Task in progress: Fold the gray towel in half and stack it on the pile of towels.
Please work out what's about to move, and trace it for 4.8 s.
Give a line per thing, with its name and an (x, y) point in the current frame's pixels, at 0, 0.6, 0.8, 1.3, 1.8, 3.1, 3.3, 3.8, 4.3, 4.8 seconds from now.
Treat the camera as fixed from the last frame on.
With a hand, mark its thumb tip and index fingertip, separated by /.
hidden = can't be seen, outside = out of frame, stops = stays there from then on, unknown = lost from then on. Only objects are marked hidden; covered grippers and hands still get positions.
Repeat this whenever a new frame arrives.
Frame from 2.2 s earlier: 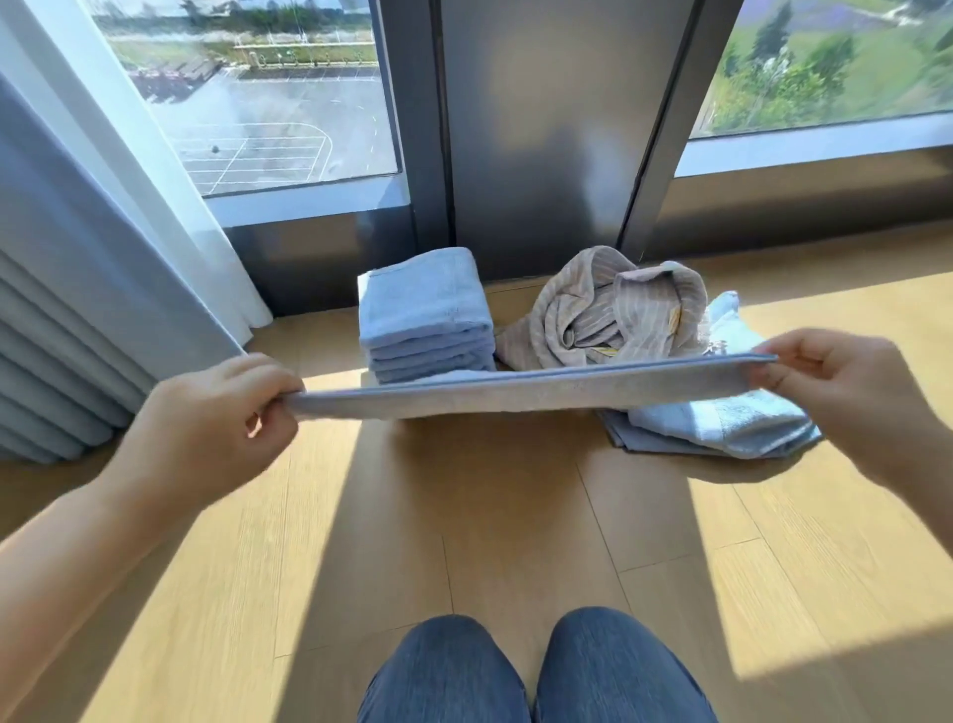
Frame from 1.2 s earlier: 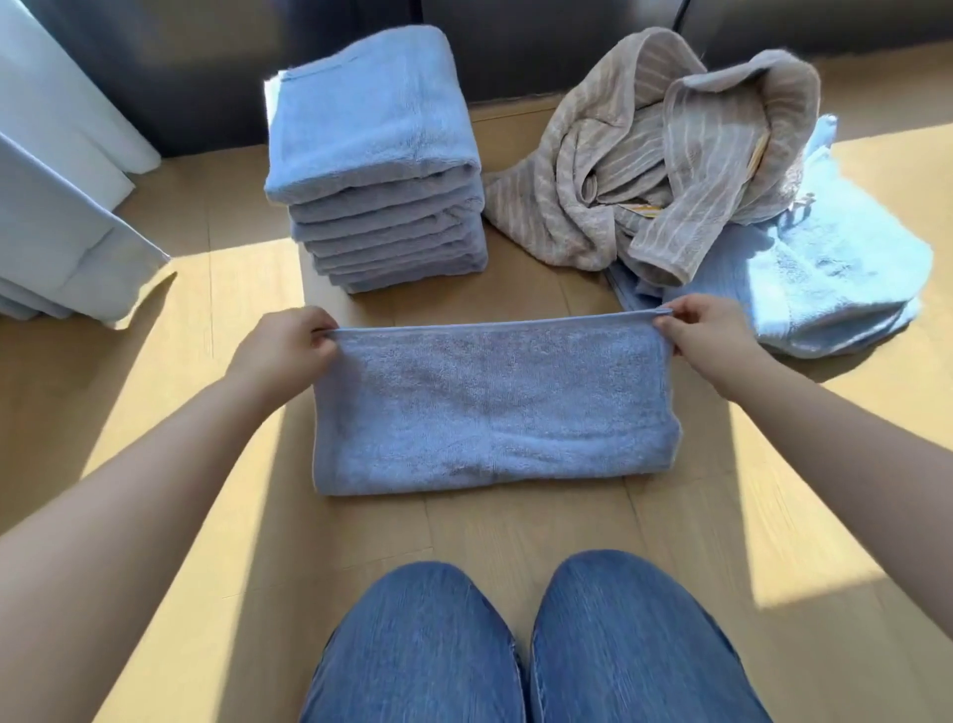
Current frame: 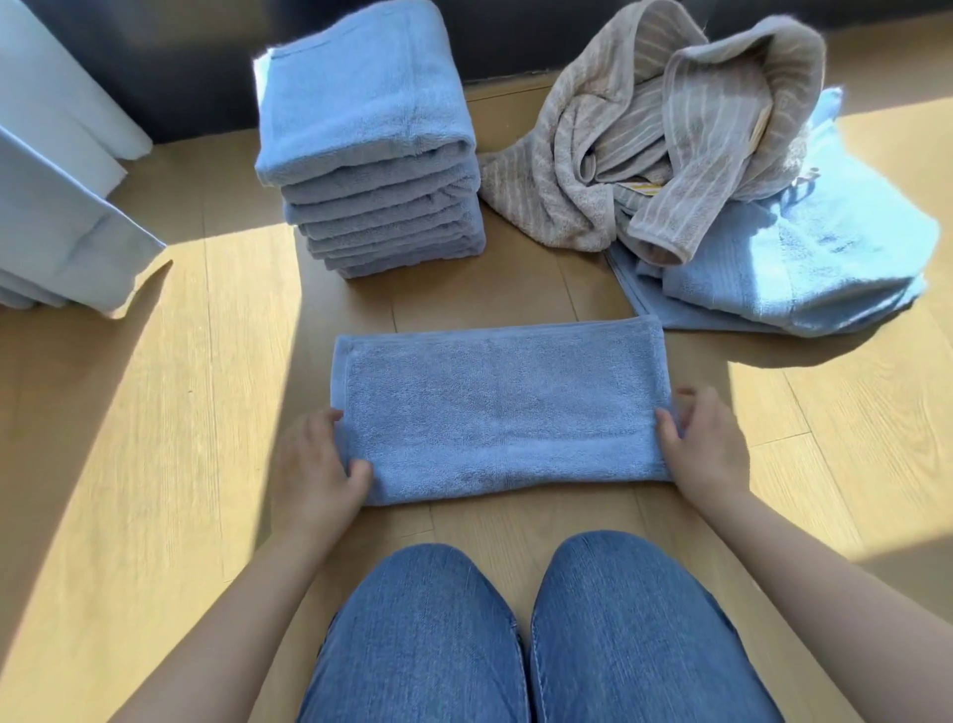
blue-gray towel: (499, 410) (501, 411) (499, 410) (495, 412) (548, 422) (494, 424) (490, 422) (494, 426) (488, 423) outside
left hand: (357, 452)/(336, 422) (436, 419)/(389, 373) (408, 402)/(358, 364) (696, 459)/(706, 454) (728, 492)/(737, 487) (468, 445)/(466, 421) (483, 433)/(459, 374) (440, 415)/(388, 381) (448, 448)/(436, 436) outside
right hand: (666, 409)/(685, 392) (556, 404)/(573, 358) (606, 393)/(623, 340) (640, 355)/(643, 355) (691, 331)/(719, 323) (516, 403)/(528, 373) (495, 414)/(513, 367) (554, 409)/(586, 367) (544, 437)/(561, 357) outside

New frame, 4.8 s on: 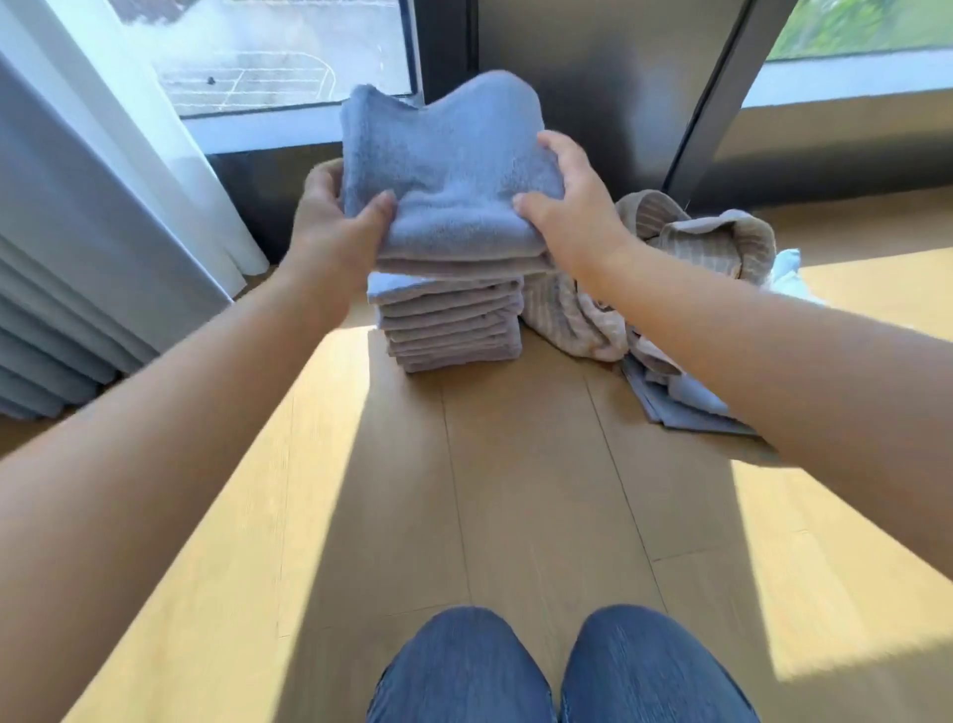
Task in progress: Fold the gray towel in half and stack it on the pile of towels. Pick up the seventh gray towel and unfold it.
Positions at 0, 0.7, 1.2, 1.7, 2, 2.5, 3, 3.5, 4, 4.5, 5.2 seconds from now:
blue-gray towel: (450, 179) (428, 238) (434, 231) stops
blue-gray towel: (715, 391) (715, 391) (715, 391) (715, 391) (802, 364) (805, 366) (659, 489) (590, 506) (611, 515) (574, 502) (576, 517)
left hand: (395, 186)/(360, 157) (373, 250)/(363, 254) (464, 234)/(450, 199) (601, 313)/(606, 266) (598, 361)/(594, 322) (587, 380)/(580, 341) (504, 417)/(486, 405) (493, 439)/(492, 430) (553, 464)/(557, 467) (427, 452)/(421, 468) (374, 449)/(393, 463)
right hand: (519, 194)/(536, 131) (479, 235)/(494, 207) (601, 220)/(608, 194) (754, 347)/(751, 338) (720, 400)/(722, 388) (726, 394)/(728, 400) (537, 514)/(536, 526) (675, 432)/(669, 401) (716, 443)/(718, 446) (784, 453)/(774, 465) (751, 577)/(790, 600)

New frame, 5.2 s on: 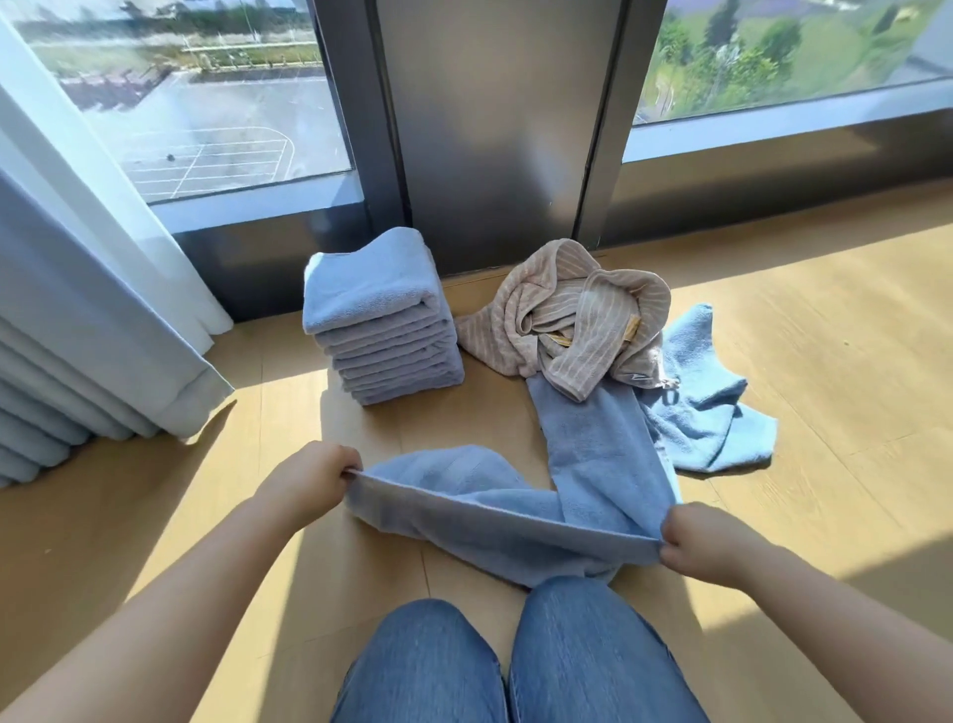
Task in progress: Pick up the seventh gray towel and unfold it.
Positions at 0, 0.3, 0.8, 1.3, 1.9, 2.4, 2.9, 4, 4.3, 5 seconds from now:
blue-gray towel: (521, 514) (519, 511) (513, 508) (534, 500) (510, 513) (552, 480) (544, 480) (555, 478) (493, 475) (464, 424)
left hand: (333, 467)/(351, 479) (340, 458)/(357, 465) (326, 479)/(344, 481) (398, 458)/(407, 457) (441, 452)/(445, 449) (431, 471)/(434, 468) (418, 481)/(422, 481) (417, 466)/(427, 462) (360, 384)/(368, 375) (291, 337)/(302, 331)
right hand: (661, 540)/(686, 549) (676, 459)/(676, 470) (602, 537)/(597, 547) (596, 454)/(603, 472) (503, 438)/(503, 418) (479, 469)/(475, 471) (458, 474)/(451, 480) (489, 498)/(469, 494) (628, 489)/(606, 480) (629, 407)/(617, 382)

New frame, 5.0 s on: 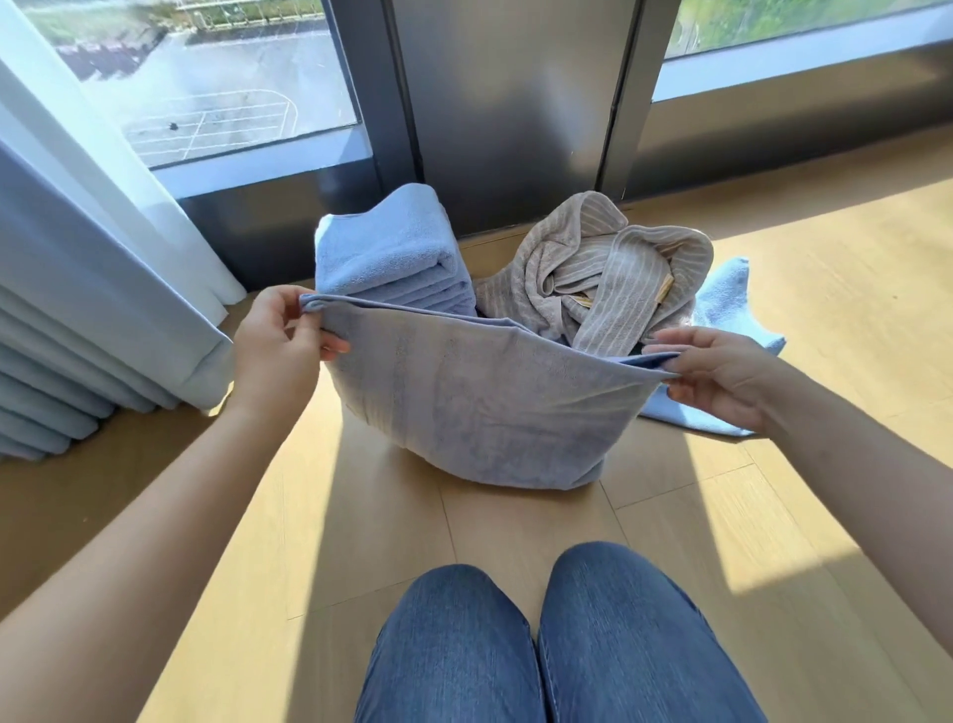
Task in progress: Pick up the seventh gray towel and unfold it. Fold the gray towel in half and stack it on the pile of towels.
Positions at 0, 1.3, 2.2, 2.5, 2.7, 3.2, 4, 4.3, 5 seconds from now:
blue-gray towel: (491, 391) (491, 299) (463, 287) (472, 421) (481, 489) (488, 482) stops
left hand: (305, 303)/(315, 296) (234, 242)/(251, 236) unknown
right hand: (665, 369)/(653, 343) (727, 136)/(723, 147) (700, 151)/(705, 148) (681, 358)/(677, 354) (659, 459)/(653, 464) (599, 386)/(597, 386) (595, 429)/(603, 434) (597, 407)/(606, 384) (560, 459)/(574, 417)

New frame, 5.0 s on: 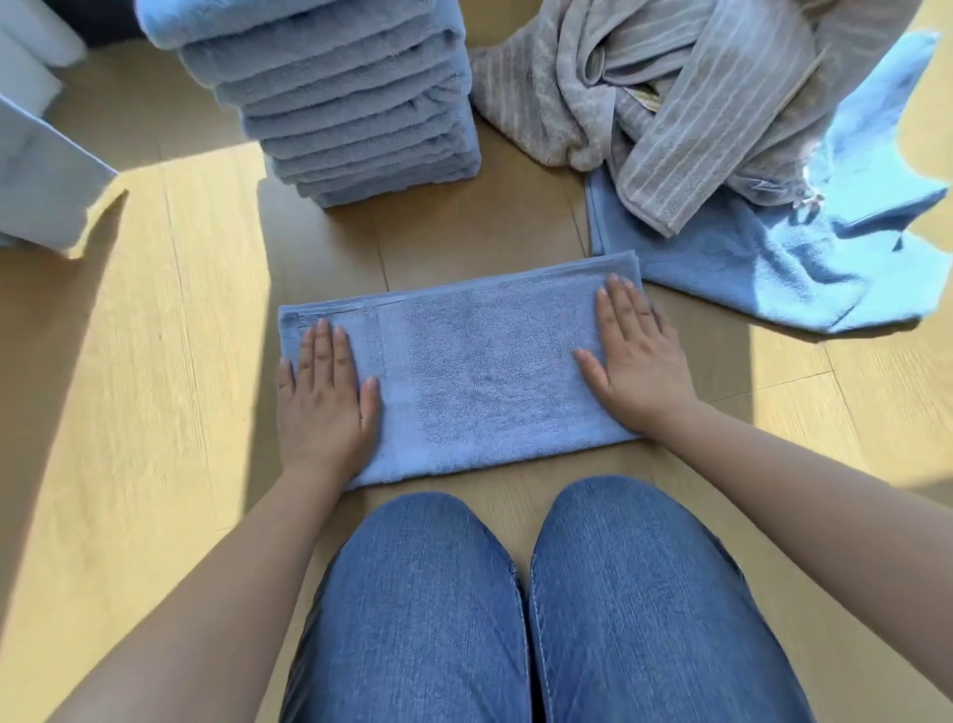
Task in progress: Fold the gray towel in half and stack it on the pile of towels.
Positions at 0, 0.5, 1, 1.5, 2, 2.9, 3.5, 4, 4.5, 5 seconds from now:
blue-gray towel: (469, 371) (464, 371) (492, 369) (524, 343) (492, 371) (476, 363) (483, 371) (463, 316) outside outside
left hand: (372, 375)/(330, 324) (623, 379)/(656, 352) (670, 411)/(637, 442) (578, 430)/(609, 430) (404, 438)/(412, 429) (465, 359)/(418, 301) (450, 410)/(408, 396) (397, 357)/(393, 296) outside outside
right hand: (577, 351)/(600, 290) (613, 284)/(620, 282) (653, 278)/(670, 275) (611, 188)/(613, 181) (418, 306)/(412, 277) (465, 357)/(484, 289) (523, 403)/(553, 318) (525, 331)/(523, 254) outside outside

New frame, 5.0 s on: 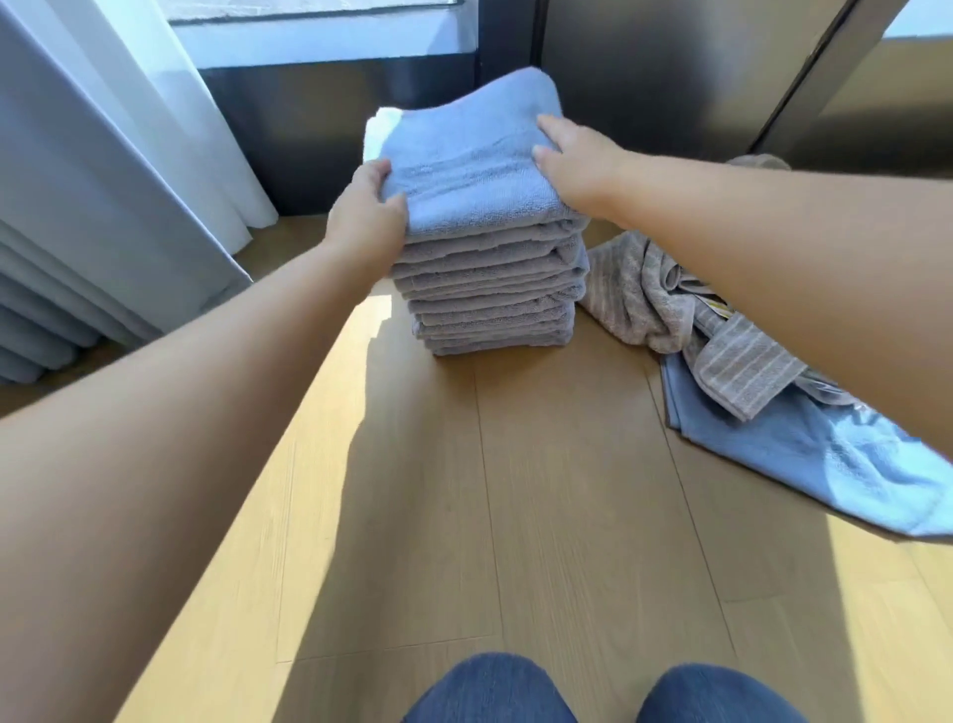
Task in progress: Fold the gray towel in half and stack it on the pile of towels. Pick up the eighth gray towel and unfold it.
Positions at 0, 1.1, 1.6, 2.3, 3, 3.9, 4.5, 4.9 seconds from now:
blue-gray towel: (469, 164) (444, 153) stops
blue-gray towel: (826, 455) (826, 455) (826, 455) (855, 497) (666, 522) (613, 523) (644, 532) (821, 374)
beige striped towel: (700, 316) (700, 316) (700, 316) (700, 316) (738, 306) (753, 310) stops
left hand: (394, 196)/(385, 156) (613, 152)/(615, 103) (739, 354)/(735, 318) (668, 474)/(663, 465) (469, 508)/(475, 511) (510, 402)/(517, 367) (469, 381)/(462, 379) (402, 54)/(417, 51)
right hand: (538, 142)/(544, 108) (743, 187)/(736, 151) (823, 382)/(813, 355) (742, 516)/(730, 507) (764, 404)/(750, 359) (711, 442)/(724, 419) (827, 423)/(830, 431) outside

